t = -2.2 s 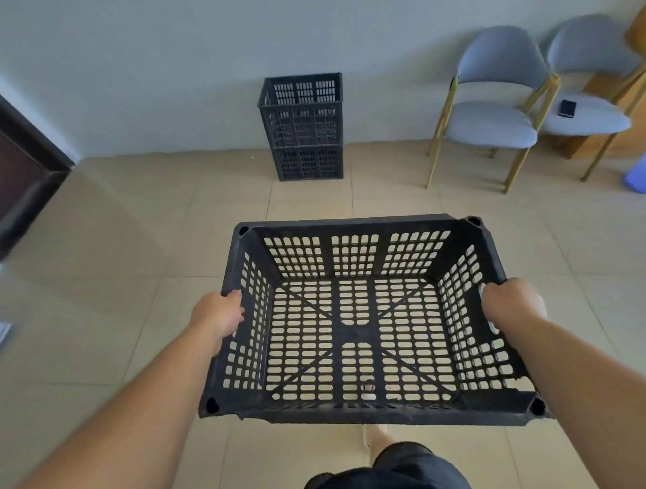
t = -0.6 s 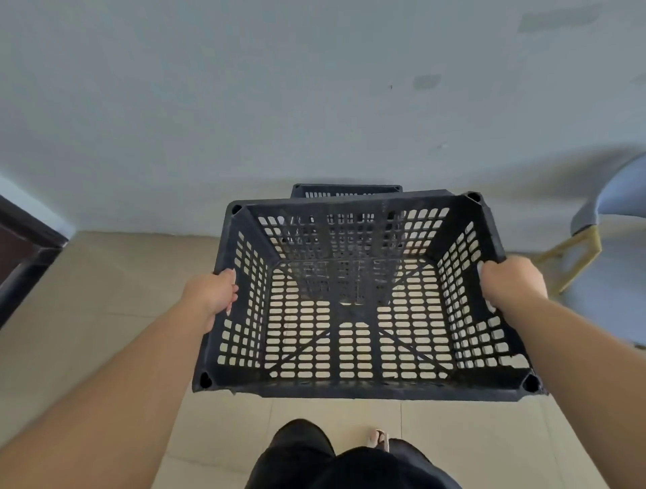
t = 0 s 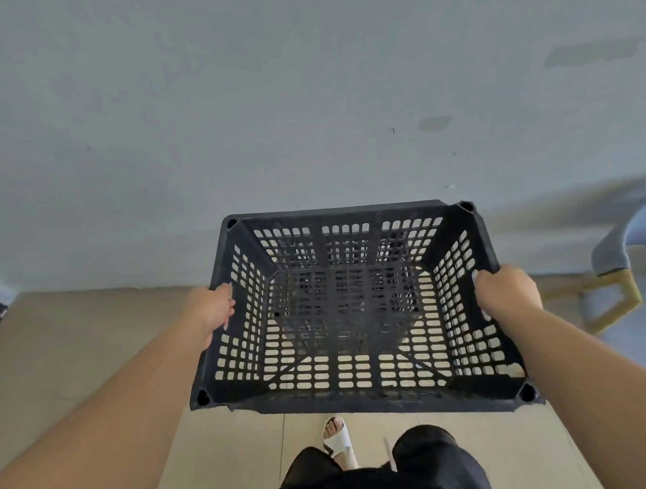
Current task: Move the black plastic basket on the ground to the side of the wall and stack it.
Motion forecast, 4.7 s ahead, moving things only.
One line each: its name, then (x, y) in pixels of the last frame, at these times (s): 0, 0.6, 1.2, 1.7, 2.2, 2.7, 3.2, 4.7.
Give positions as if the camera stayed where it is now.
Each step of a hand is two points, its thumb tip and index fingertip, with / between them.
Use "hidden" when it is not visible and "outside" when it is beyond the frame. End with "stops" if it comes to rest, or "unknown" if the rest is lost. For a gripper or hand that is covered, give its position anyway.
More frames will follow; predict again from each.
black plastic basket: (355, 308) (351, 237) (344, 224) (341, 225) (342, 237) (342, 228) (339, 227) (347, 215)
left hand: (225, 284)/(231, 297) (248, 227)/(251, 242) (258, 221)/(261, 234) (257, 223)/(256, 237) unknown
right hand: (486, 274)/(486, 285) (449, 215)/(452, 226) (426, 202)/(432, 213) (423, 205)/(432, 212) (424, 210)/(432, 217) (425, 216)/(432, 219) (420, 212)/(426, 217) (405, 211)/(415, 193)

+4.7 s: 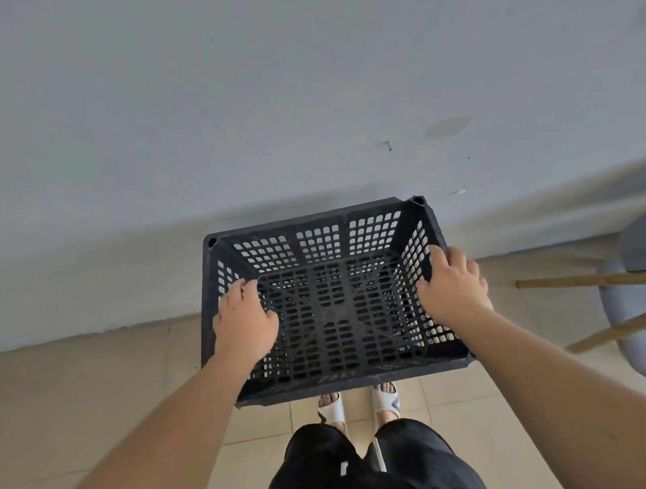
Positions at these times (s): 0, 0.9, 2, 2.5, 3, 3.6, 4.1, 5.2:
left hand: (269, 308)/(252, 278) outside/(634, 488) unknown
right hand: (425, 280)/(433, 245) outside unknown

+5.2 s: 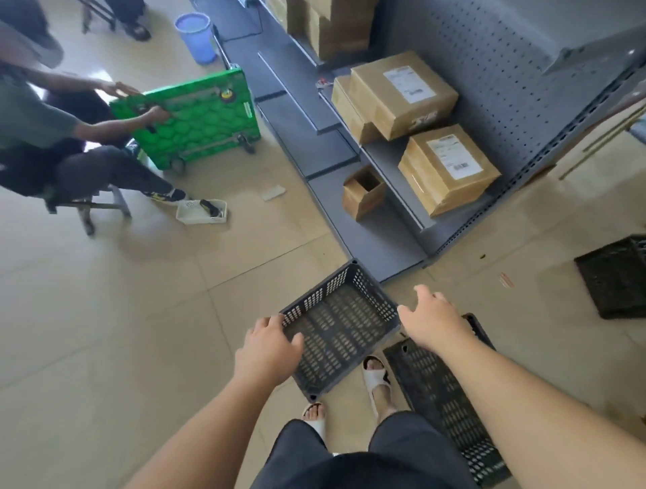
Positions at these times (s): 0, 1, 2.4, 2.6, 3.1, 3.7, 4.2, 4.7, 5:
black plastic basket: (335, 328) (335, 328) (321, 336) (311, 341) (273, 345) (188, 450) outside outside outside
left hand: (299, 327)/(283, 315) (307, 358)/(296, 357) (254, 378)/(262, 384) (227, 402)/(239, 407) (157, 464)/(180, 468) outside outside unknown
right hand: (402, 302)/(417, 288) (375, 291)/(381, 286) (365, 282)/(368, 283) (357, 276)/(361, 276) (320, 250)/(327, 248) (157, 319)/(165, 308) outside outside outside

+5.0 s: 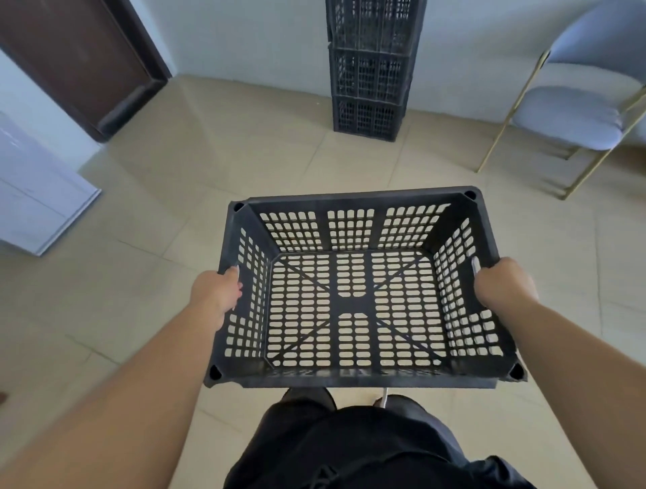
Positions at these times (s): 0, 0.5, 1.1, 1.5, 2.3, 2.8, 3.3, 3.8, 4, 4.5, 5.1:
black plastic basket: (358, 292) (300, 171) (318, 73) (323, 23) outside outside outside outside outside outside outside
left hand: (233, 267)/(236, 282) (208, 154)/(211, 169) (242, 55)/(245, 73) (256, 16)/(259, 31) outside outside outside outside outside outside outside
right hand: (488, 276)/(493, 275) (400, 157)/(403, 165) (398, 64)/(399, 73) (393, 2)/(393, 13) outside outside outside outside outside outside outside

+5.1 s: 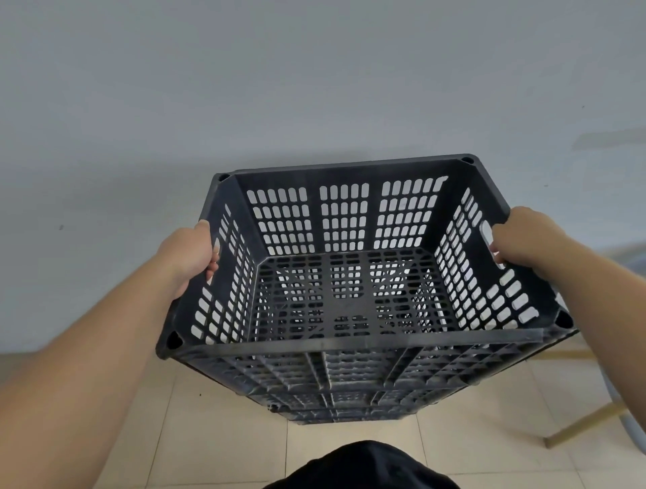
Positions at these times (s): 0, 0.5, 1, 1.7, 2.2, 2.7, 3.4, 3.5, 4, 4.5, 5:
black plastic basket: (353, 280) (352, 279) (355, 277) (354, 274) (330, 287) (366, 290) hidden hidden hidden hidden hidden
left hand: (201, 222)/(219, 252) (203, 220)/(218, 252) (206, 220)/(221, 251) (204, 217)/(218, 254) (302, 224)/(297, 201) outside unknown
right hand: (501, 237)/(500, 246) (505, 253)/(506, 249) (508, 239)/(509, 241) (507, 237)/(510, 233) (512, 268)/(548, 252) outside unknown

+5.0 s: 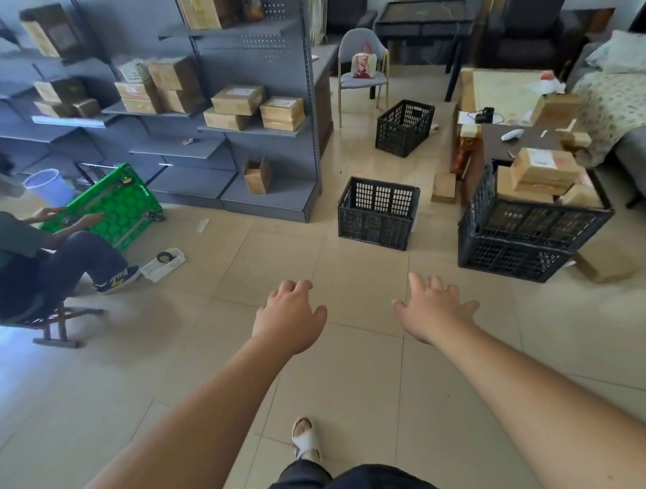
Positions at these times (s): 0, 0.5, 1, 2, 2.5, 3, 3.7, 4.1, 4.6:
black plastic basket: (378, 213) (378, 213) (378, 213) (378, 213) (378, 213) (378, 213) (378, 213) (379, 213) (387, 197)
left hand: (323, 303)/(310, 282) (320, 189)/(315, 180) (359, 144)/(353, 141) (370, 113)/(366, 116) (374, 121)/(370, 124) (363, 155)/(361, 158) (353, 182)/(349, 181) (350, 191)/(349, 194) (358, 171)/(357, 175)
right hand: (397, 296)/(413, 278) (376, 198)/(389, 192) (411, 149)/(422, 150) (416, 114)/(427, 118) (418, 123)/(425, 128) (406, 157)/(413, 163) (410, 197)/(418, 199) (413, 204)/(415, 207) (424, 191)/(425, 194)

